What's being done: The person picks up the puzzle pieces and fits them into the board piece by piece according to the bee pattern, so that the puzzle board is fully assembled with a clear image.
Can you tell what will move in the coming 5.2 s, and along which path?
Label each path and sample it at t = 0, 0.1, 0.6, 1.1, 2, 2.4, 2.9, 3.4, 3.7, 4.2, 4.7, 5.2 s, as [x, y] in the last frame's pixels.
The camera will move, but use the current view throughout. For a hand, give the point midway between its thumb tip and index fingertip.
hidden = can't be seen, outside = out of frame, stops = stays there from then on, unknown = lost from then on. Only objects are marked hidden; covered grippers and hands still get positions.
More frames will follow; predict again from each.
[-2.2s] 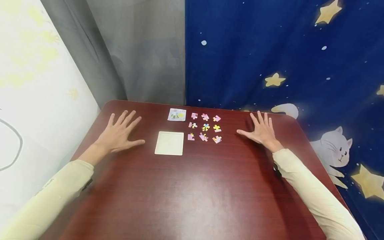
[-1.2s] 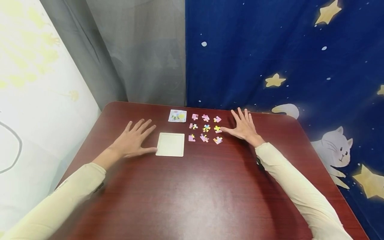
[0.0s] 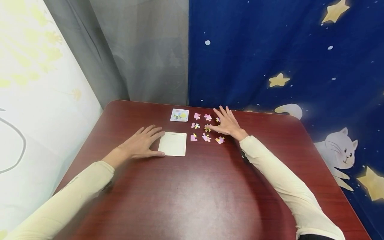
pink corner puzzle piece: [197, 116] [197, 116] [197, 116] [197, 116] [196, 117] [195, 117] [194, 118] [187, 121] [180, 124] [172, 131] [169, 134] [168, 133]
right hand: [207, 118] [206, 118] [201, 117] [198, 115] [194, 117] [194, 116] [192, 116] [186, 120] [179, 124] [171, 129] [168, 133] [166, 134]

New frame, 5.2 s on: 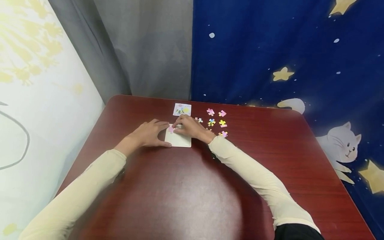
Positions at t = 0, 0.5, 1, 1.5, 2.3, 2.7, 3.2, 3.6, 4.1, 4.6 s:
pink edge puzzle piece: [211, 112] [211, 112] [211, 112] [211, 112] [211, 112] [210, 111] [206, 113] [204, 114] [198, 116] [190, 120]
right hand: [169, 130] [170, 129] [174, 124] [187, 119] [204, 110] [206, 111] [203, 112] [200, 114] [194, 116] [187, 120]

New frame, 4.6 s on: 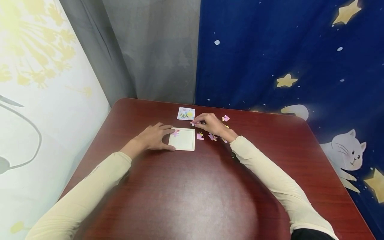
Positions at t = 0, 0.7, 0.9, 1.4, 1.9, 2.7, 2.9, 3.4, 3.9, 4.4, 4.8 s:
pink edge puzzle piece: [194, 123] [184, 130] stops
right hand: [191, 124] [182, 131] [181, 131] [178, 134] [177, 135] [182, 131] [188, 127] [204, 120] [216, 116] [222, 117] [221, 118]

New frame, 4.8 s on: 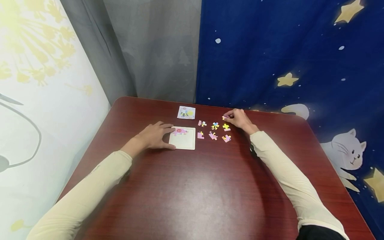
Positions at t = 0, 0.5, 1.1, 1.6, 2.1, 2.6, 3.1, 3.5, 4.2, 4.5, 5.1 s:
pink corner puzzle piece with yellow tab: [226, 117] [223, 119] [215, 119] [209, 122] [201, 127] [194, 130] [190, 132] stops
right hand: [221, 117] [218, 118] [211, 120] [205, 123] [198, 127] [191, 130] [187, 132] stops

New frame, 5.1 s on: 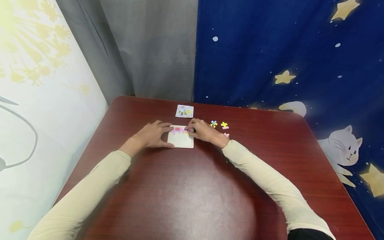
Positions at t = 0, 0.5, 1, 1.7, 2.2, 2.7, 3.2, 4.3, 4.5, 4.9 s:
pink puzzle piece with bee tail: [200, 122] [200, 122] [200, 122] [200, 121] [198, 122] [190, 127] [181, 131] [175, 134] stops
right hand: [183, 131] [186, 127] [196, 122] [196, 122] [194, 123] [187, 128] [179, 132] [170, 136] stops

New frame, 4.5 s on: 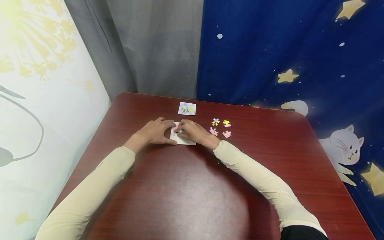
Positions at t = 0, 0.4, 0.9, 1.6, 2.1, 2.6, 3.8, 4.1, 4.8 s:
blue, yellow and black puzzle piece: [215, 121] [215, 121] [215, 121] [215, 121] [215, 121] [216, 122] [206, 121] [199, 124] [191, 129]
right hand: [173, 134] [173, 134] [179, 129] [198, 122] [208, 119] [212, 121] [202, 122] [196, 124] [188, 128]

